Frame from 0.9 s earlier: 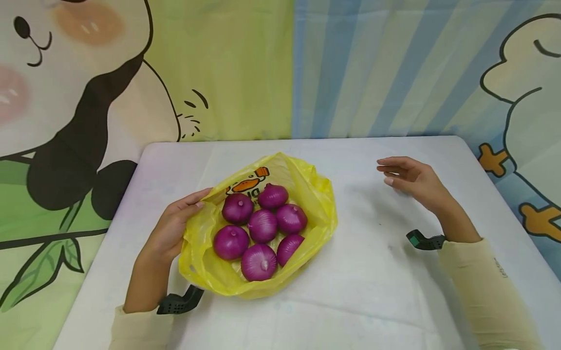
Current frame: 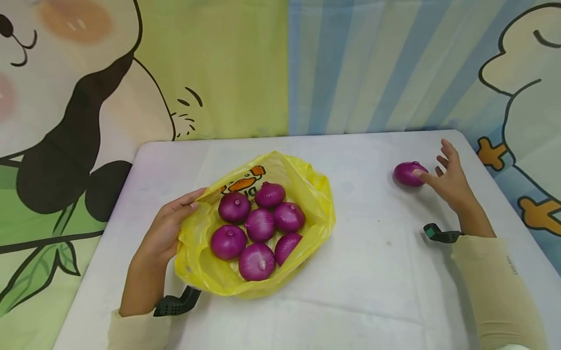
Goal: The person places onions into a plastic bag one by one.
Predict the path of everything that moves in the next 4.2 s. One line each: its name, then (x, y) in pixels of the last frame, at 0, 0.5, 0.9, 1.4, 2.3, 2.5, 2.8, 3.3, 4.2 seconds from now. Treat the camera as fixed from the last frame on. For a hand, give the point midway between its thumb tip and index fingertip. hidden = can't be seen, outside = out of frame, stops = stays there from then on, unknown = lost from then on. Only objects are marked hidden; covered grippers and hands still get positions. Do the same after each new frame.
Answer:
purple onion: (409, 174) (405, 174) (403, 168) (387, 152) (317, 151) (295, 156) (266, 171) (243, 192) (250, 189)
right hand: (429, 152) (404, 167) (402, 161) (385, 146) (312, 147) (288, 151) (259, 169) (232, 191) (233, 189)

